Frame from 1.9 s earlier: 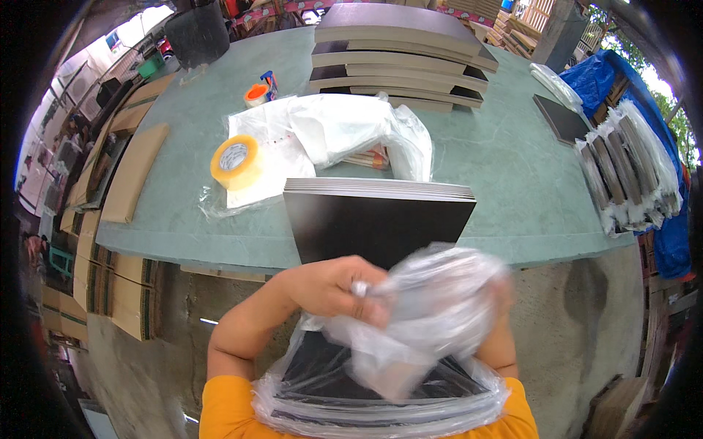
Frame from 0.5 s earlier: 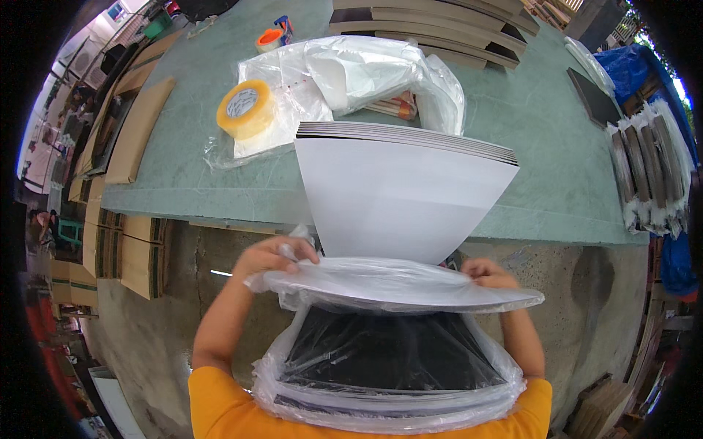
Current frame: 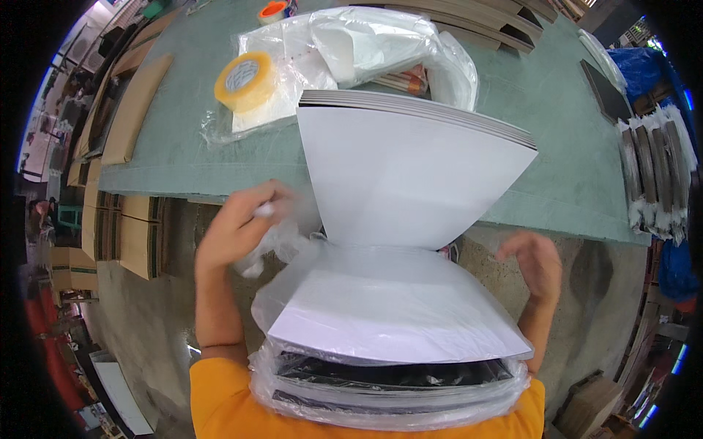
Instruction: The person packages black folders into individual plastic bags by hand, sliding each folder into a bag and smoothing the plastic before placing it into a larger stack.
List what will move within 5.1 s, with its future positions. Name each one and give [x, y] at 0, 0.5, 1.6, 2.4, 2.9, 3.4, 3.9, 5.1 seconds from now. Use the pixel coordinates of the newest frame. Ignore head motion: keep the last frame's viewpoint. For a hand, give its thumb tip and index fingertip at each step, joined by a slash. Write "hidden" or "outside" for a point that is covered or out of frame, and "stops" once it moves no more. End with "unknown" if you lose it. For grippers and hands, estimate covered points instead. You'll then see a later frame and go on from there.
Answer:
black and white folder: [404, 178] [404, 178] [404, 178] [404, 178] [404, 178] [396, 212] [391, 286] [407, 322]
clear plastic bag: [275, 244] [294, 229] [434, 188] [419, 313] [478, 216] [419, 189] [393, 288] [407, 322]
left hand: [289, 215]/[295, 202] [427, 229]/[426, 230] [451, 248]/[446, 213] [394, 340]/[407, 326] [347, 264]/[328, 258] [272, 170]/[300, 123] [319, 253]/[323, 249] [439, 54]/[430, 49]
right hand: [535, 249]/[507, 250] [397, 271]/[398, 264] [487, 246]/[484, 224] [439, 297]/[447, 279] [569, 171]/[582, 151] [544, 221]/[546, 191] [444, 254]/[444, 256] [401, 264]/[401, 255]

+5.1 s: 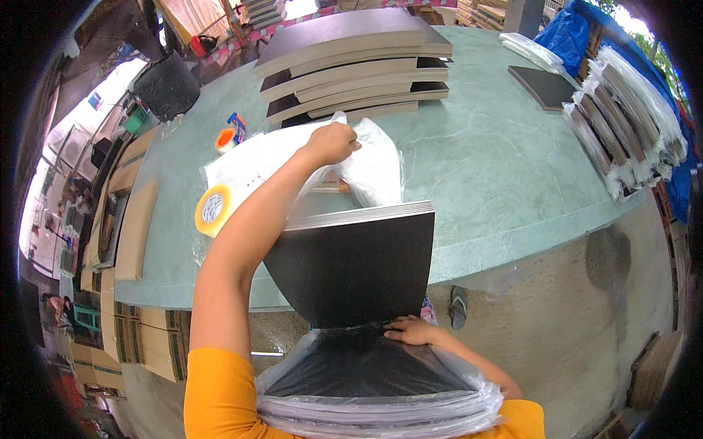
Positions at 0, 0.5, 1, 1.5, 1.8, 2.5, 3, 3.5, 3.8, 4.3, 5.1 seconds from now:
bunch of clear plastic bags: [349, 137] [341, 115] [272, 353] [312, 291] [322, 284] [316, 323] [267, 323] [238, 323] [283, 321] [298, 349] [271, 313]
clear plastic bag: hidden hidden hidden hidden hidden [402, 297] [338, 345] [348, 300] [352, 313] [332, 352] [385, 308]
left hand: [355, 149]/[348, 147] [314, 92]/[304, 97] [343, 361]/[338, 352] [258, 259]/[286, 257] [268, 266]/[252, 250] [283, 328]/[287, 317] [354, 321]/[347, 316] [177, 309]/[178, 307] [388, 371]/[381, 350] [284, 304]/[298, 300] [312, 358]/[306, 353]
right hand: [386, 336]/[388, 327] [387, 333]/[388, 326] [359, 337]/[352, 318] [368, 313]/[359, 293] [378, 294]/[379, 294] [467, 251]/[452, 246] [351, 304]/[353, 311] [456, 278]/[449, 289] [382, 349]/[375, 328] [367, 389]/[359, 384] [438, 306]/[430, 292]

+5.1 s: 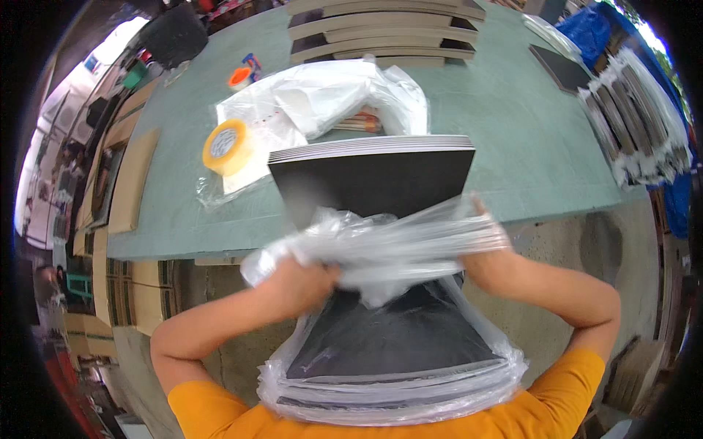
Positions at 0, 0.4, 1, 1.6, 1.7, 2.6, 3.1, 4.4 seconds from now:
black and white folder: [373, 190] [373, 190] [383, 290] [378, 322] [377, 325] [382, 343] stops
bunch of clear plastic bags: [288, 250] [283, 256] [269, 317] [263, 281] [257, 265] [306, 262] [315, 280] [320, 277]
clear plastic bag: [412, 247] [326, 217] [382, 285] [378, 321] [376, 323] [382, 343] stops
clear plastic bag: hidden hidden hidden hidden hidden [409, 260] [387, 251] [366, 253]
left hand: [331, 302]/[324, 296] [224, 188]/[217, 168] [277, 283]/[287, 276] [290, 298]/[291, 291] [296, 327]/[302, 319] [385, 266]/[388, 250] [359, 236]/[354, 230] [326, 230]/[344, 224]
right hand: [464, 249]/[457, 234] [439, 236]/[413, 212] [478, 270]/[474, 268] [478, 304]/[454, 305] [485, 340]/[449, 342] [425, 233]/[390, 208] [424, 249]/[412, 234] [381, 318]/[372, 315]

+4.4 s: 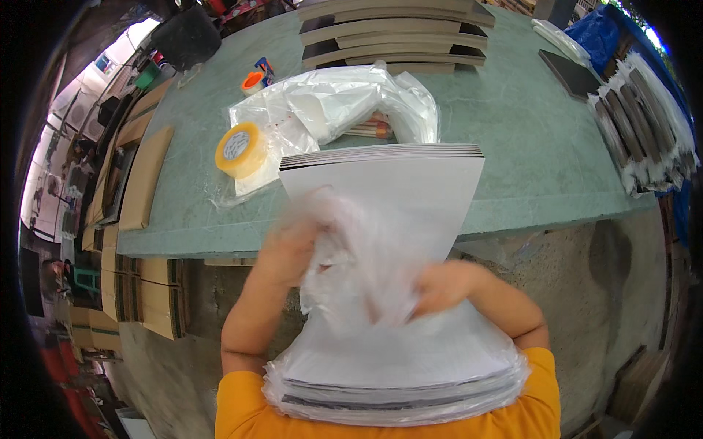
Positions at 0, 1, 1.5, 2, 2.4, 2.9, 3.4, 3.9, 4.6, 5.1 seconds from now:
black and white folder: [387, 198] [368, 215] [392, 294] [379, 308] [396, 343] stops
bunch of clear plastic bags: [327, 280] [286, 261] [281, 328] [279, 317] [283, 304] [378, 243] [350, 247] [326, 265] [261, 239] [288, 266]
clear plastic bag: [373, 258] [370, 201] [392, 294] [379, 310] [396, 343] stops
clear plastic bag: hidden hidden hidden hidden hidden hidden hidden [374, 221] [405, 261] [383, 226]
left hand: [334, 235]/[352, 229] [259, 207]/[279, 165] [308, 286]/[313, 284] [297, 306]/[312, 298] [372, 278]/[371, 273] [361, 214]/[342, 164] [342, 226]/[330, 196] [401, 260]/[399, 238] [232, 230]/[221, 211] [268, 218]/[266, 216]
right hand: [386, 322]/[378, 319] [496, 195]/[474, 151] [459, 272]/[461, 276] [488, 288]/[464, 288] [406, 301]/[408, 286] [396, 285]/[386, 258] [412, 259]/[406, 249] [405, 240]/[406, 246] [466, 248]/[458, 248] [467, 238]/[464, 248]

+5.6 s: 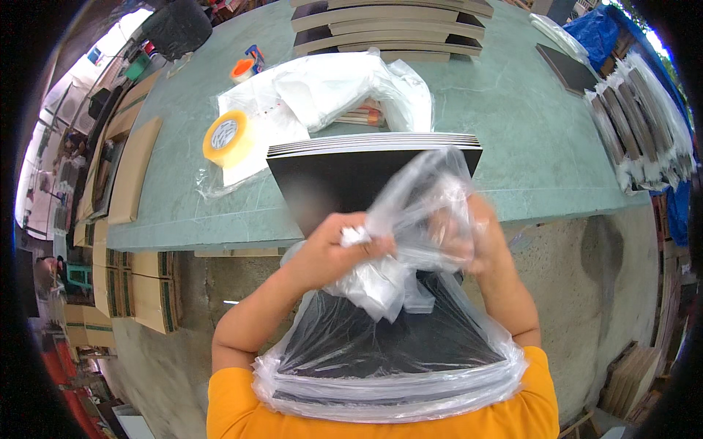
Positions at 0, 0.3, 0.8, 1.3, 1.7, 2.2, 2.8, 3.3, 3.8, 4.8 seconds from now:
black and white folder: [357, 187] [357, 187] [357, 187] [377, 214] [388, 286] [386, 338] stops
bunch of clear plastic bags: [371, 283] [310, 308] [272, 277] [277, 265] [274, 310] [267, 296] [382, 237] [333, 268] [338, 272] [355, 252]
clear plastic bag: [426, 211] [456, 284] [384, 258] [378, 203] [387, 286] [386, 338] stops
clear plastic bag: hidden hidden hidden hidden hidden hidden hidden [387, 247] [386, 250] [397, 237]
left hand: [383, 234]/[385, 235] [335, 306]/[355, 294] [317, 305]/[309, 293] [253, 215]/[275, 164] [281, 285]/[294, 278] [285, 272]/[289, 266] [408, 235]/[400, 190] [352, 233]/[338, 179] [342, 237]/[338, 202] [376, 244]/[367, 246]
right hand: [453, 213]/[420, 212] [476, 271]/[461, 266] [457, 234]/[455, 224] [505, 204]/[490, 164] [466, 271]/[457, 265] [480, 250]/[465, 251] [374, 274]/[372, 262] [421, 263]/[411, 239] [403, 303]/[399, 277] [397, 243]/[394, 249]

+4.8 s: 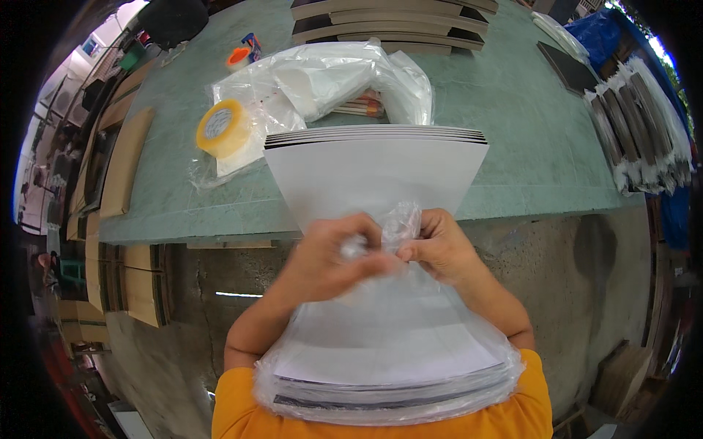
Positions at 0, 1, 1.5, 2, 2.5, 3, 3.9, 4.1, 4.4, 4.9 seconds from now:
black and white folder: [376, 183] [376, 183] [376, 183] [376, 183] [376, 183] [376, 183] [399, 216] [376, 238] [353, 268] [380, 313]
bunch of clear plastic bags: [354, 248] [354, 236] [347, 256] [281, 238] [391, 292] [347, 328] hidden hidden hidden [285, 284]
clear plastic bag: [398, 233] [378, 248] [384, 237] [363, 221] [443, 232] [419, 262] [378, 196] [365, 222] [350, 266] [380, 315]
left hand: [377, 240]/[366, 242] [375, 231]/[374, 221] [367, 228]/[353, 219] [255, 207]/[252, 208] [399, 248]/[410, 232] [401, 332]/[393, 315] [238, 188]/[259, 153] [222, 212]/[221, 187] [260, 251]/[270, 240] [279, 314]/[297, 305]
right hand: [398, 239]/[394, 245] [401, 241]/[380, 204] [397, 245]/[403, 230] [474, 205]/[473, 221] [428, 221]/[431, 216] [460, 249]/[466, 225] [490, 198]/[491, 161] [500, 234]/[495, 195] [436, 257]/[430, 254] [503, 313]/[469, 319]

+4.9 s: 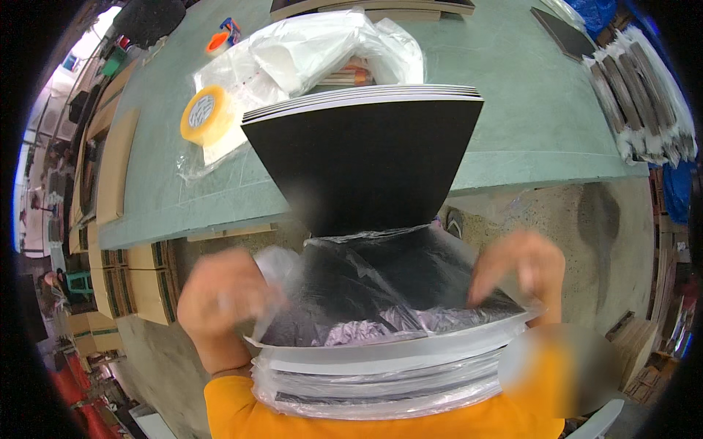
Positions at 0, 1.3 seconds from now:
bunch of clear plastic bags: [277, 269] [359, 213]
left hand: [273, 303]/[293, 291] [301, 184]/[292, 147]
right hand: [520, 281]/[483, 291] [421, 206]/[426, 210]

